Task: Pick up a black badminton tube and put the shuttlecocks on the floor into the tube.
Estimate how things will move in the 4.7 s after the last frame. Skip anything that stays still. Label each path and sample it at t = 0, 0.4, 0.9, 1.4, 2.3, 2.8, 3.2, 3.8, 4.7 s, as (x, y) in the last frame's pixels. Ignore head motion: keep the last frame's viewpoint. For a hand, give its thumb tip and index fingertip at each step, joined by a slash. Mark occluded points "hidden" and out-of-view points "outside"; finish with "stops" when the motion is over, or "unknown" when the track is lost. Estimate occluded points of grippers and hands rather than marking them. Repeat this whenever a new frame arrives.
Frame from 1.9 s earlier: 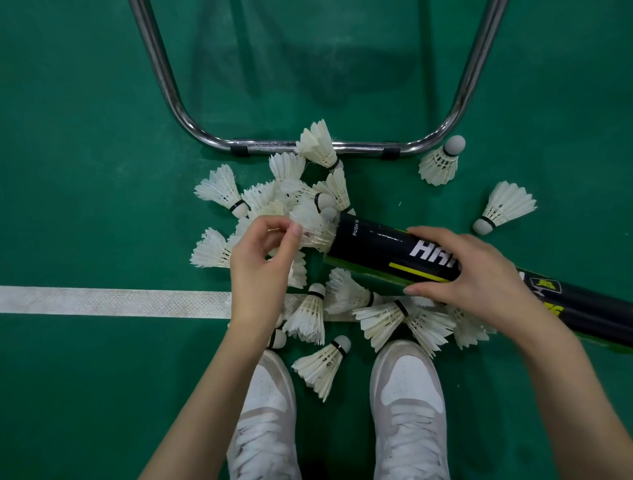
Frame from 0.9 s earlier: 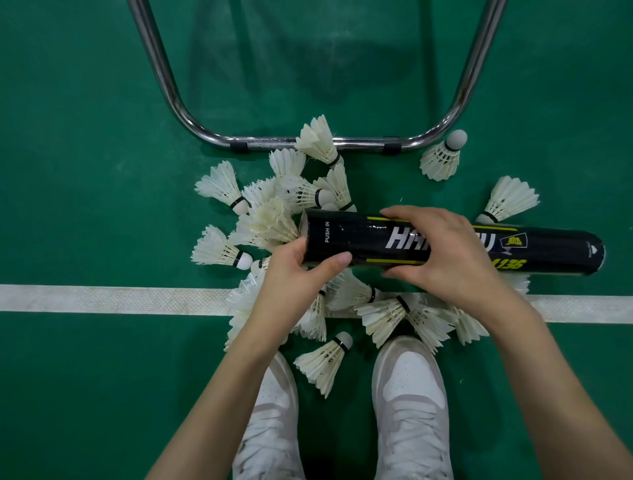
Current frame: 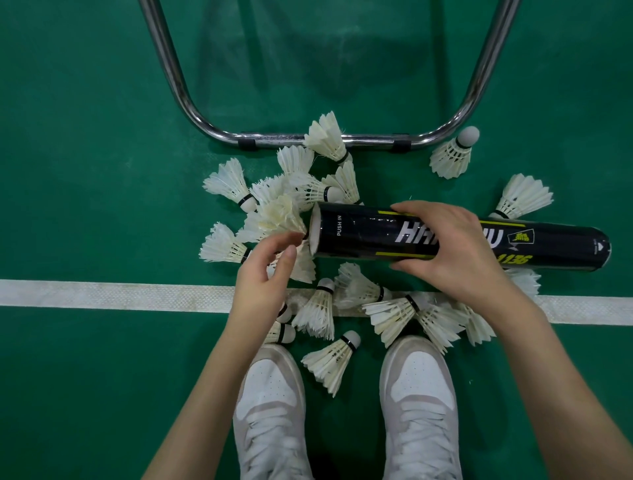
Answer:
black badminton tube: (460, 240) (471, 248) (475, 250) (478, 247) (477, 256) (472, 254) (470, 254) (468, 249) (473, 254)
white feather shuttlecock: (302, 264) (302, 264) (303, 259) (297, 236) (328, 233) hidden hidden hidden hidden
cream feather shuttlecock: (281, 217) (281, 217) (281, 217) (281, 217) (281, 217) (281, 217) (281, 217) (281, 217) (286, 229)
left hand: (296, 247)/(306, 235) (294, 266)/(303, 240) (295, 274)/(297, 268) (292, 239)/(288, 242) (337, 250)/(333, 239) (354, 259)/(353, 244) (353, 258)/(355, 247) (302, 227)/(315, 222) (271, 225)/(267, 213)
right hand: (389, 265)/(390, 206) (396, 276)/(396, 219) (400, 275)/(401, 217) (400, 273)/(405, 214) (399, 279)/(401, 220) (393, 277)/(397, 218) stops

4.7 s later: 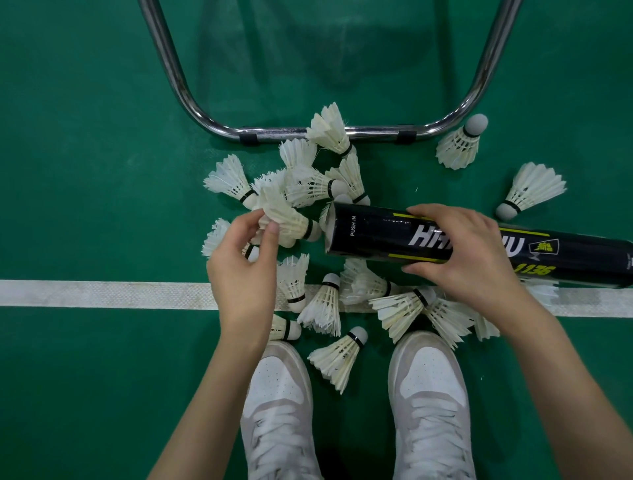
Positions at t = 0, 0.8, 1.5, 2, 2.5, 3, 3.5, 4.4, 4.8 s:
cream feather shuttlecock: (288, 221) (327, 230) hidden hidden hidden hidden hidden hidden hidden
white feather shuttlecock: (263, 225) (263, 225) (263, 225) (263, 225) (263, 225) (263, 225) (267, 217) (307, 235) (313, 237)
left hand: (273, 220)/(270, 208) (356, 250)/(335, 228) (344, 247)/(354, 239) (339, 253)/(351, 227) (297, 229)/(302, 223) (261, 239)/(255, 206) (256, 223)/(254, 212) (331, 250)/(318, 237) (350, 253)/(330, 235)
right hand: (400, 269)/(404, 208) (400, 272)/(404, 212) (393, 272)/(397, 212) (392, 277)/(392, 216) (388, 269)/(392, 209) (387, 270)/(391, 210) (388, 270)/(391, 211) (389, 275)/(389, 217) (390, 275)/(391, 216)

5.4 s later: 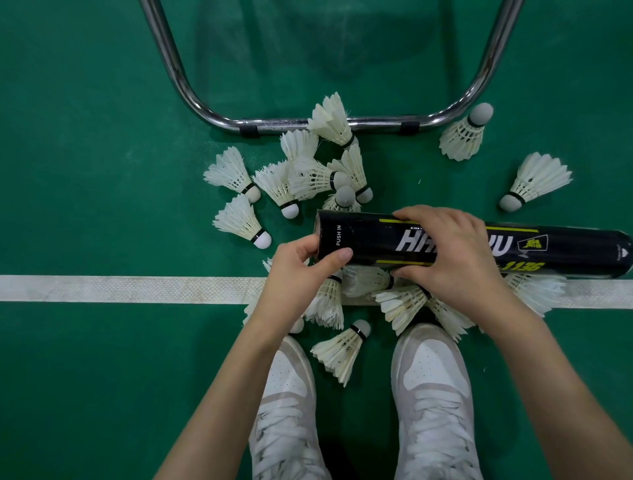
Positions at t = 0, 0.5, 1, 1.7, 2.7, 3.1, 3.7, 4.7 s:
black badminton tube: (476, 244) (474, 245) (471, 243) (472, 244) (458, 239) (452, 241) (445, 243) (466, 246)
white feather shuttlecock: (241, 221) (241, 221) (241, 221) (254, 226) (280, 208) hidden hidden hidden
left hand: (350, 249)/(353, 236) (346, 249)/(353, 226) (264, 229)/(257, 199) (258, 229)/(246, 221) (298, 223)/(293, 215) (327, 242)/(321, 228) (327, 251)/(325, 227) (297, 267)/(295, 255)
right hand: (392, 271)/(393, 212) (390, 272)/(391, 213) (386, 268)/(387, 208) (386, 268)/(388, 209) (376, 265)/(377, 204) (368, 268)/(369, 207) (361, 277)/(361, 215) (384, 267)/(386, 207)

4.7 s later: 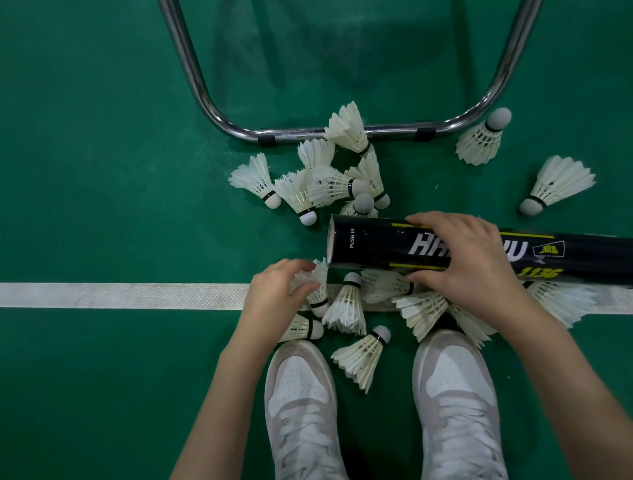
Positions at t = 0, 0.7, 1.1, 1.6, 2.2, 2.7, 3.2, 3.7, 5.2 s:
white feather shuttlecock: (314, 285) (294, 229) (321, 240) (321, 247) hidden hidden hidden hidden hidden
white feather shuttlecock: (337, 185) (337, 185) (337, 185) (337, 185) (337, 185) (337, 185) (337, 185) (337, 185) (289, 215)
left hand: (317, 274)/(314, 263) (281, 226)/(284, 225) (328, 242)/(323, 236) (353, 254)/(338, 236) (359, 264)/(352, 239) (353, 262)/(353, 237) (353, 269)/(360, 244) (299, 214)/(304, 205) (270, 213)/(272, 219)
right hand: (404, 274)/(406, 215) (404, 276)/(405, 217) (404, 276)/(404, 217) (397, 280)/(397, 221) (397, 286)/(395, 227) (395, 286)/(393, 226) (396, 289)/(393, 231) (393, 281)/(391, 221) (404, 276)/(406, 215)

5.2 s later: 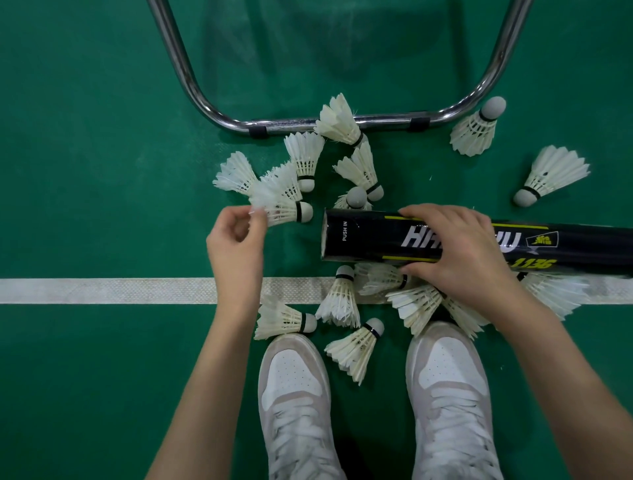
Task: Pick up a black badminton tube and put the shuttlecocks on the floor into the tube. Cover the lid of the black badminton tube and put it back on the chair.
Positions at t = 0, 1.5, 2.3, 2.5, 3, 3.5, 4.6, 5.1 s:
black badminton tube: (483, 242) (481, 248) (477, 247) (476, 246) (487, 224) (452, 68) hidden hidden
left hand: (261, 204)/(263, 211) (352, 255)/(360, 235) (360, 251)/(360, 229) (359, 251)/(358, 230) (375, 208)/(349, 190) (493, 34)/outside unknown
right hand: (397, 267)/(399, 206) (397, 275)/(395, 214) (393, 275)/(392, 214) (393, 273)/(391, 212) (405, 250)/(415, 178) (413, 190)/(489, 55) unknown

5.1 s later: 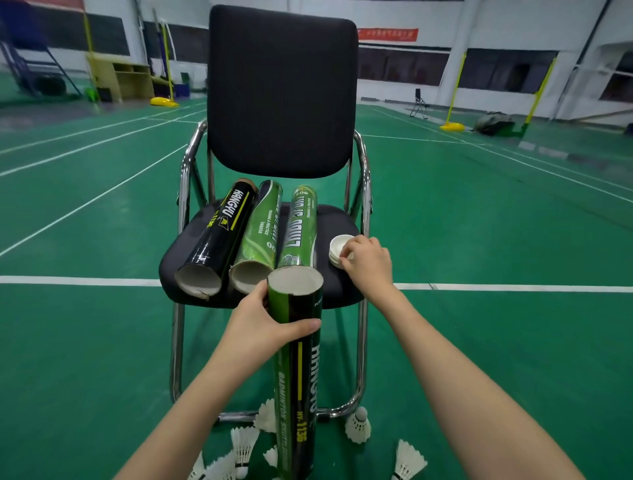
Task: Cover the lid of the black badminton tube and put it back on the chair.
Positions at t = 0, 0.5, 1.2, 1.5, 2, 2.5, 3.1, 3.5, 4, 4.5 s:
black badminton tube: (297, 374) (294, 378) (285, 388) (285, 399) (293, 462) outside outside (367, 475) (374, 472) (374, 474)
white plastic tube lid: (342, 245) (341, 246) (315, 270) (296, 291) (303, 338) (311, 362) (368, 390) (373, 405) (386, 409) (383, 413)
left hand: (320, 325)/(297, 280) (321, 330)/(296, 285) (318, 343)/(293, 294) (327, 347)/(295, 282) (335, 381)/(300, 308) (352, 414)/(319, 332) (386, 423)/(360, 364) (385, 423)/(365, 370) (380, 411)/(381, 381) (387, 416)/(378, 374)
right hand: (344, 254)/(344, 254) (347, 249)/(341, 250) (334, 275)/(332, 278) (319, 298)/(312, 300) (311, 350)/(309, 331) (327, 369)/(318, 336) (362, 395)/(359, 387) (370, 414)/(377, 386) (388, 416)/(392, 385) (381, 414)/(387, 376)

